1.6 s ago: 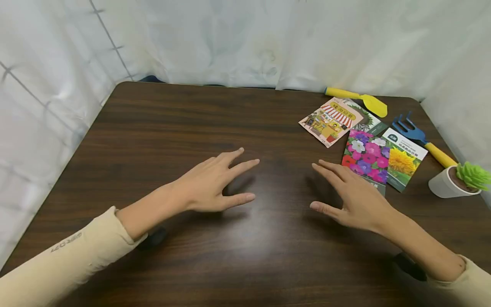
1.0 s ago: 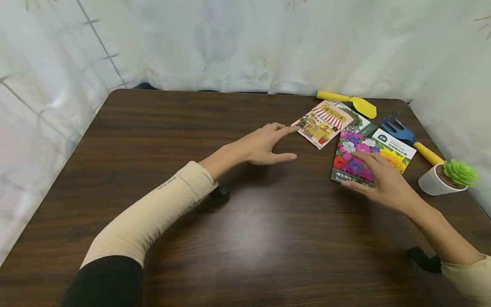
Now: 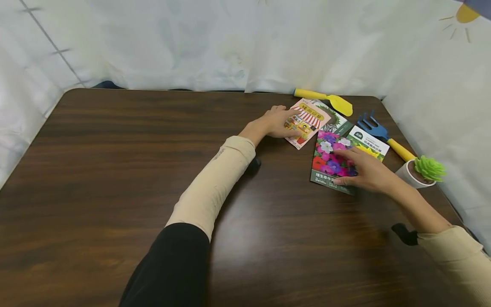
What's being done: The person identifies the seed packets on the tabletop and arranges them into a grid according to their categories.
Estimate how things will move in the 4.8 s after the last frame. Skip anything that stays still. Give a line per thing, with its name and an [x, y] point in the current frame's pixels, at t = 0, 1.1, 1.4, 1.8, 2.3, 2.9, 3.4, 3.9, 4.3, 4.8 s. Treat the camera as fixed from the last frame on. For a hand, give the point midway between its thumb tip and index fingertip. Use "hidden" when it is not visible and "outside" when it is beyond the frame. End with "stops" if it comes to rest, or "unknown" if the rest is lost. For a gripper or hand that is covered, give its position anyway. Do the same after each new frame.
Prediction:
pink cartoon shop seed packet: [304, 123] [301, 125] [297, 126] [284, 131] [267, 137] [244, 144] [209, 158] [174, 177] [154, 190] [147, 202]
left hand: [295, 121] [291, 124] [286, 126] unknown

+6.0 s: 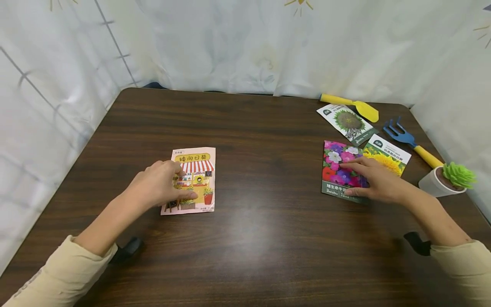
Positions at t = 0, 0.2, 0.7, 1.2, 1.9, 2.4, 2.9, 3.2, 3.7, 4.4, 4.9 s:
pink cartoon shop seed packet: [190, 180] [190, 180] [191, 180] [192, 181] [201, 188] [205, 191] [208, 194] stops
purple petunia seed packet: [343, 171] [338, 172] [321, 175] [311, 178] [297, 185] [292, 190] [287, 195] stops
left hand: [178, 193] [178, 193] [179, 189] [181, 191] [189, 199] [194, 201] [197, 204] [198, 206] stops
right hand: [338, 180] [332, 181] [316, 185] [304, 189] [290, 196] [284, 201] [279, 208] [278, 210] [277, 210] [288, 201] [340, 173]

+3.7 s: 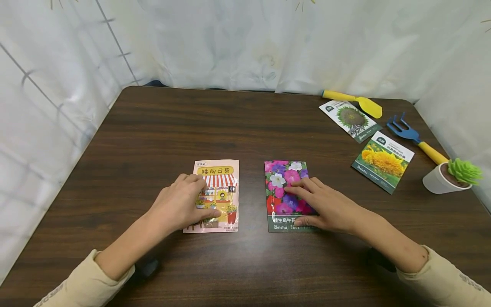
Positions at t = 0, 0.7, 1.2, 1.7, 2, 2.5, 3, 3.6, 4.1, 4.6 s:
yellow flower seed packet: [383, 161] [383, 161] [383, 161] [382, 161] [380, 160] [376, 161] [359, 159] [338, 145] [324, 139] [304, 135]
right hand: [282, 208] [292, 199] [344, 171] [380, 160] [381, 165] [376, 166] [357, 165] [335, 151] [320, 145] [300, 142]

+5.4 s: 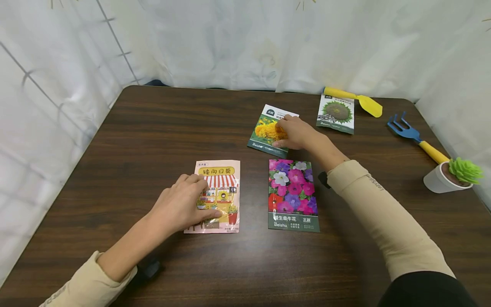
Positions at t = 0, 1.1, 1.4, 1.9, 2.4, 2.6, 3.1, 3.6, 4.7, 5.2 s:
yellow flower seed packet: [273, 130] [230, 131] [225, 130] stops
right hand: [268, 136] [223, 136] [218, 135] [214, 135] unknown

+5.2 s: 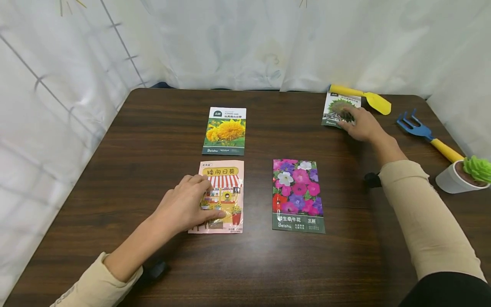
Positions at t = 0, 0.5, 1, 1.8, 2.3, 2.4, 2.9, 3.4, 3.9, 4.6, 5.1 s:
green sunflower head seed packet: [341, 111] [342, 116] [343, 121] [339, 130] [332, 134] [330, 134] [316, 133] [305, 131] [296, 130] [290, 130] [289, 131]
right hand: [338, 112] [338, 118] [340, 126] [333, 136] [327, 142] [325, 141] [311, 140] [299, 138] [290, 138] [286, 138] [285, 138]

